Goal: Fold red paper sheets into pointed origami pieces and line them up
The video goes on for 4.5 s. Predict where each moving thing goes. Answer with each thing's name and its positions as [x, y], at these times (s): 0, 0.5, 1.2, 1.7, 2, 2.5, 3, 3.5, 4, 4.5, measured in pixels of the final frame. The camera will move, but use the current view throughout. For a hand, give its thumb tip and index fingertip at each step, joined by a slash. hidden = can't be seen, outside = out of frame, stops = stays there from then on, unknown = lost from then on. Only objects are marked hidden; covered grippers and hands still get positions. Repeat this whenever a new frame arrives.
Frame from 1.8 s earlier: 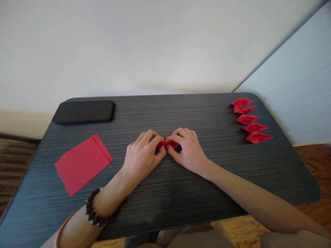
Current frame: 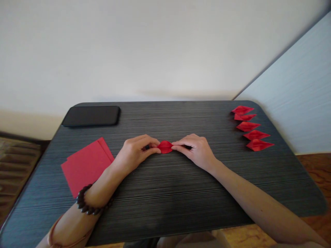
red pointed origami boat: [164, 147] [164, 146] [175, 143] [254, 155] [258, 153] [260, 155] stops
left hand: [160, 150]/[159, 146] [161, 152]/[159, 143] [165, 148]/[163, 146] [183, 152]/[181, 152] [182, 154]/[181, 153] [181, 155]/[182, 154] [185, 156]/[186, 146] [176, 160]/[179, 147] [129, 158]/[114, 152] [111, 166]/[111, 162]
right hand: [172, 148]/[171, 147] [173, 146]/[171, 146] [190, 140]/[185, 139] [276, 158]/[266, 153] [282, 154]/[271, 150] [277, 155]/[280, 144] [257, 161]/[253, 152] [192, 150]/[187, 144] [170, 142]/[167, 137] [170, 141]/[167, 135]

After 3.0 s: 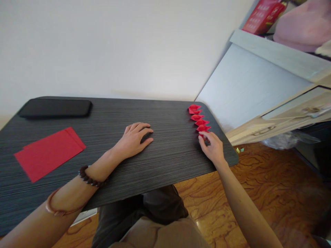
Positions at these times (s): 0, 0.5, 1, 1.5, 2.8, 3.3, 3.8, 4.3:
red paper sheet: [48, 154] [48, 154] [48, 154] [48, 154] [58, 147] [59, 140] [63, 143] [63, 142]
left hand: [152, 139]/[153, 133] [144, 142]/[148, 133] [100, 144]/[84, 141] [80, 151]/[80, 150] [87, 148]/[87, 140] [84, 143]/[83, 138] [71, 147]/[73, 146] [73, 148]/[76, 150]
right hand: [201, 138]/[199, 133] [158, 134]/[154, 131] [140, 129]/[138, 127] [140, 129]/[138, 126] [129, 128]/[127, 123] stops

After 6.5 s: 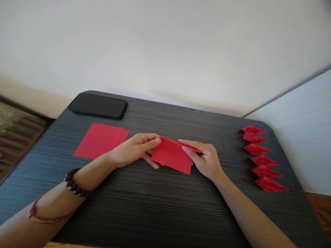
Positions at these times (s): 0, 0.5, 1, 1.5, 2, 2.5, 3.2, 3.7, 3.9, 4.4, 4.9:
red paper sheet: [173, 154] [170, 154] [169, 154] [169, 154] [169, 154] [169, 154] [169, 153] [169, 153] [170, 155] [171, 161] [171, 162]
left hand: [162, 139]/[168, 145] [165, 148]/[167, 142] [165, 143]/[165, 143] [165, 142]/[165, 144] [165, 144]/[165, 144] [165, 144]/[165, 143] [165, 145]/[166, 142] [164, 145]/[165, 141] [166, 147]/[167, 144] [167, 158]/[165, 154] [165, 159]/[168, 155]
right hand: [186, 149]/[177, 143] [192, 153]/[176, 139] [179, 153]/[177, 146] [178, 154]/[177, 147] [177, 156]/[178, 145] [176, 156]/[178, 143] [177, 156]/[178, 141] [177, 156]/[178, 140] [179, 156]/[177, 142] [174, 159]/[173, 158] [174, 160]/[172, 158]

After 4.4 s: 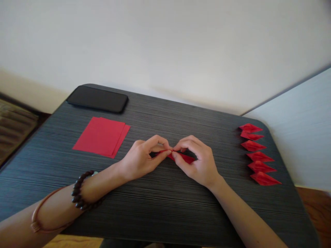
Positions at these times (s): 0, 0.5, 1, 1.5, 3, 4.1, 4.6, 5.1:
red paper sheet: [173, 156] [173, 156] [173, 156] [170, 148] [176, 155] [170, 147] [168, 158] [167, 158]
left hand: [169, 152]/[167, 148] [167, 153]/[170, 150] [168, 153]/[171, 150] [163, 139]/[162, 140] [164, 140]/[166, 141] [163, 150]/[171, 140] [164, 147]/[167, 146] [165, 151]/[166, 154]
right hand: [176, 154]/[175, 152] [176, 154]/[174, 153] [176, 154]/[176, 154] [186, 149]/[185, 150] [182, 150]/[181, 150] [179, 145]/[180, 139] [179, 150]/[177, 149] [178, 151]/[177, 149]

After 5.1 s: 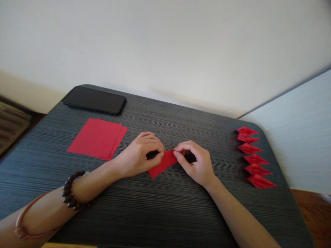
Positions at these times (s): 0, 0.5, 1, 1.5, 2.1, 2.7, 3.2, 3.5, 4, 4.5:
red paper sheet: [165, 161] [172, 156] [178, 150] [167, 153] [165, 149] stops
left hand: [163, 154]/[164, 157] [156, 149]/[159, 153] [154, 144]/[157, 146] [162, 155]/[172, 145] [157, 148]/[169, 142] stops
right hand: [177, 154]/[176, 152] [182, 149]/[179, 151] [187, 143]/[185, 146] [177, 150]/[173, 144] [177, 153]/[168, 146] [177, 156]/[168, 147] [177, 156]/[167, 147] stops

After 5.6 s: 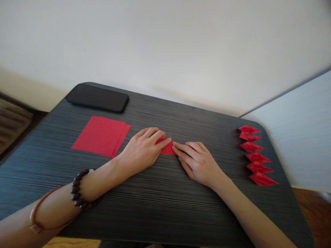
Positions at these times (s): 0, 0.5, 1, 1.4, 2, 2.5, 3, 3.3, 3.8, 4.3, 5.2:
red paper sheet: [167, 148] [168, 148] [167, 148] [167, 148] [167, 148] [167, 148] [166, 150] [173, 149] [176, 148] [175, 144] [175, 145]
left hand: [162, 147]/[170, 141] [163, 147]/[170, 142] [164, 147]/[170, 141] [164, 147]/[170, 141] [164, 147]/[170, 141] [163, 147]/[171, 141] [163, 145]/[169, 140] [164, 147]/[165, 147] [164, 150]/[171, 146] [169, 155]/[172, 149] [168, 151]/[173, 144]
right hand: [181, 160]/[171, 149] [179, 149]/[172, 144] [182, 153]/[177, 149] [184, 154]/[179, 152] [186, 159]/[180, 154] [188, 157]/[182, 152] [186, 154]/[181, 149] [178, 155]/[175, 143] [177, 167]/[176, 147] [181, 153]/[179, 153] [177, 161]/[176, 150]

